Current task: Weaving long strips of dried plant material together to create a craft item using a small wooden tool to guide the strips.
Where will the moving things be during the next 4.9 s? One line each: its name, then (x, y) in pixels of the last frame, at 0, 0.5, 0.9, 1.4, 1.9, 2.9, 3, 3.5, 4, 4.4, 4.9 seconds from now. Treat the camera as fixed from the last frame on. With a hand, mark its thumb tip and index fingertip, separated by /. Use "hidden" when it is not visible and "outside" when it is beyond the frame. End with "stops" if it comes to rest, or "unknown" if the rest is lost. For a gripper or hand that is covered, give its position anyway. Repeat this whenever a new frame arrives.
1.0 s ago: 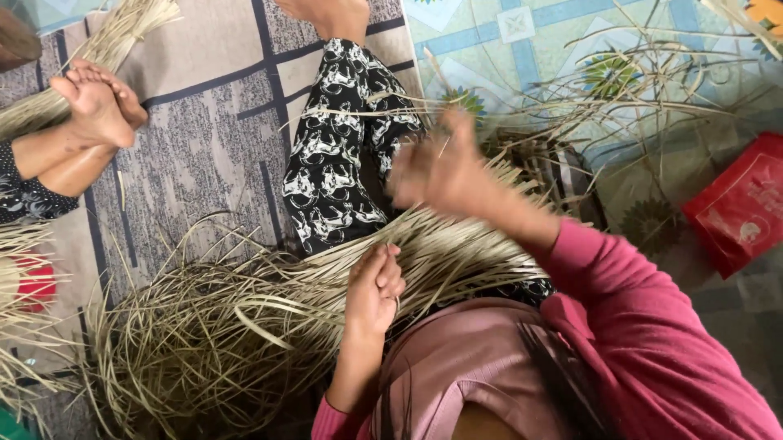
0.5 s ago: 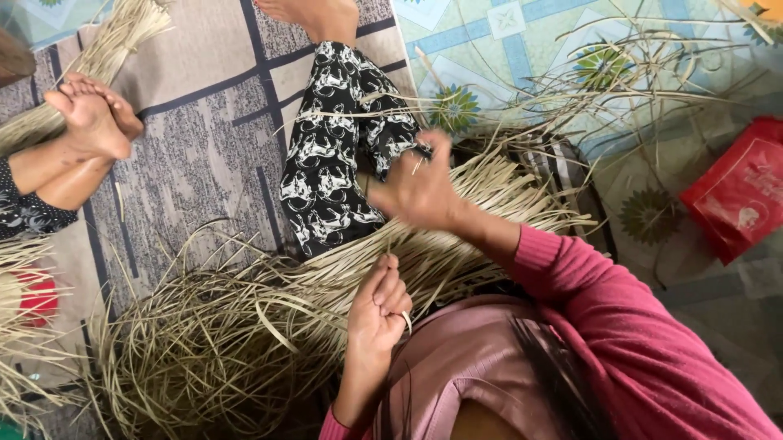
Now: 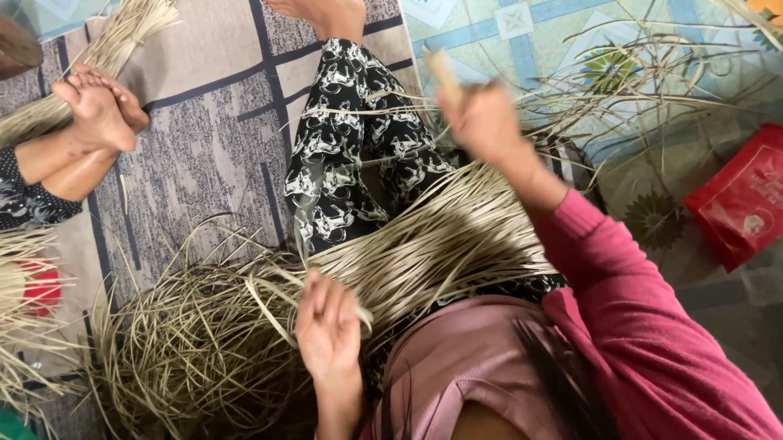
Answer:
small wooden tool: (443, 76) (392, 167) (400, 122) (462, 75) (383, 224) (399, 228) (397, 234) (397, 233) (401, 183) (453, 86) (379, 209)
single dried plant strip: (303, 259) (394, 210) (397, 238) (323, 263) (381, 244) (383, 245) (388, 251) (399, 259) (410, 248) (432, 239) (383, 246)
left hand: (309, 286)/(308, 281) (406, 220)/(409, 223) (387, 290)/(386, 290) (245, 358)/(230, 352) (401, 244)/(404, 244) (393, 242)/(405, 248) (399, 246)/(409, 254) (410, 254)/(421, 265) (427, 273)/(430, 272) (414, 298)/(420, 301) (398, 250)/(399, 238)
right hand: (437, 89)/(461, 121) (383, 189)/(403, 188) (396, 123)/(386, 90) (464, 82)/(478, 108) (384, 240)/(394, 226) (387, 241)/(395, 227) (387, 247)/(401, 234) (392, 242)/(410, 233) (393, 189)/(380, 163) (449, 99)/(465, 110) (383, 227)/(396, 221)

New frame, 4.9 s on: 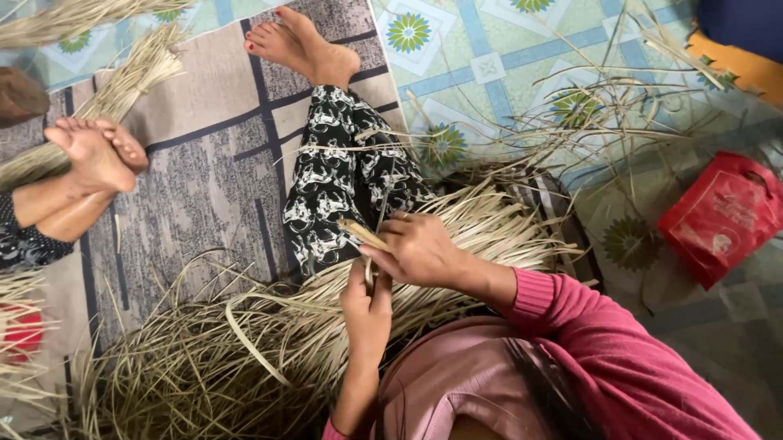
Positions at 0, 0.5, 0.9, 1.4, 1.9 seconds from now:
small wooden tool: (365, 235) (363, 247) (366, 227) (386, 192) (362, 241)
single dried plant strip: (369, 269) (374, 281) (386, 285) (325, 271) (367, 270)
left hand: (384, 272)/(385, 262) (388, 287)/(379, 283) (395, 288)/(392, 299) (334, 282)/(332, 264) (386, 271)/(386, 270)
right hand: (369, 250)/(381, 245) (360, 257)/(391, 257) (364, 235)/(349, 209) (388, 196)/(377, 172) (368, 252)/(390, 247)

